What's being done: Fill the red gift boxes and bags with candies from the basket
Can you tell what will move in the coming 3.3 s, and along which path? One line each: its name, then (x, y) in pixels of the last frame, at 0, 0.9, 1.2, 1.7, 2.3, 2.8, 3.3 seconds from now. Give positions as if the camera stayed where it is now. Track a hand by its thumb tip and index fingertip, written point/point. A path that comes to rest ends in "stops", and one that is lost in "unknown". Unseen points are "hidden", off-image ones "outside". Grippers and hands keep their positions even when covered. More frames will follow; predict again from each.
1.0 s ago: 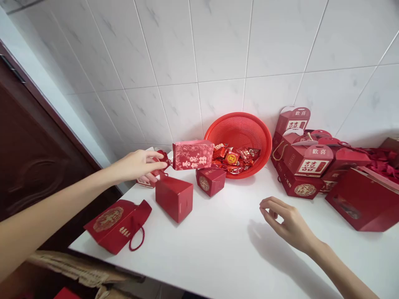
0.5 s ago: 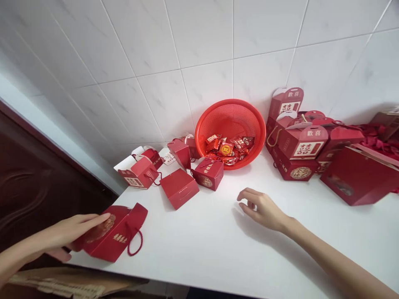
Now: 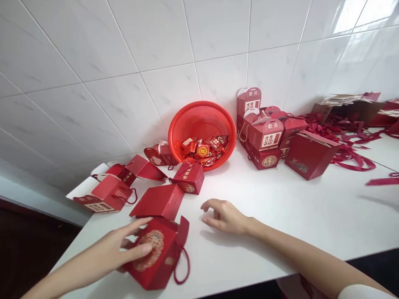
red gift box with gold round emblem and cord handles: (156, 251) (198, 216) (195, 212) (195, 216) (200, 223) (197, 221) (194, 215)
left hand: (154, 239)/(156, 221) (195, 206)/(196, 192) (196, 215)/(194, 190) (194, 204)/(197, 189) (179, 193)/(185, 182) (189, 203)/(199, 190) (178, 206)/(195, 188)
right hand: (204, 220)/(202, 213) (212, 233)/(202, 196) (209, 212)/(207, 192) (203, 233)/(199, 193) (203, 190)/(208, 195) (204, 198)/(204, 197) (201, 213)/(195, 201)

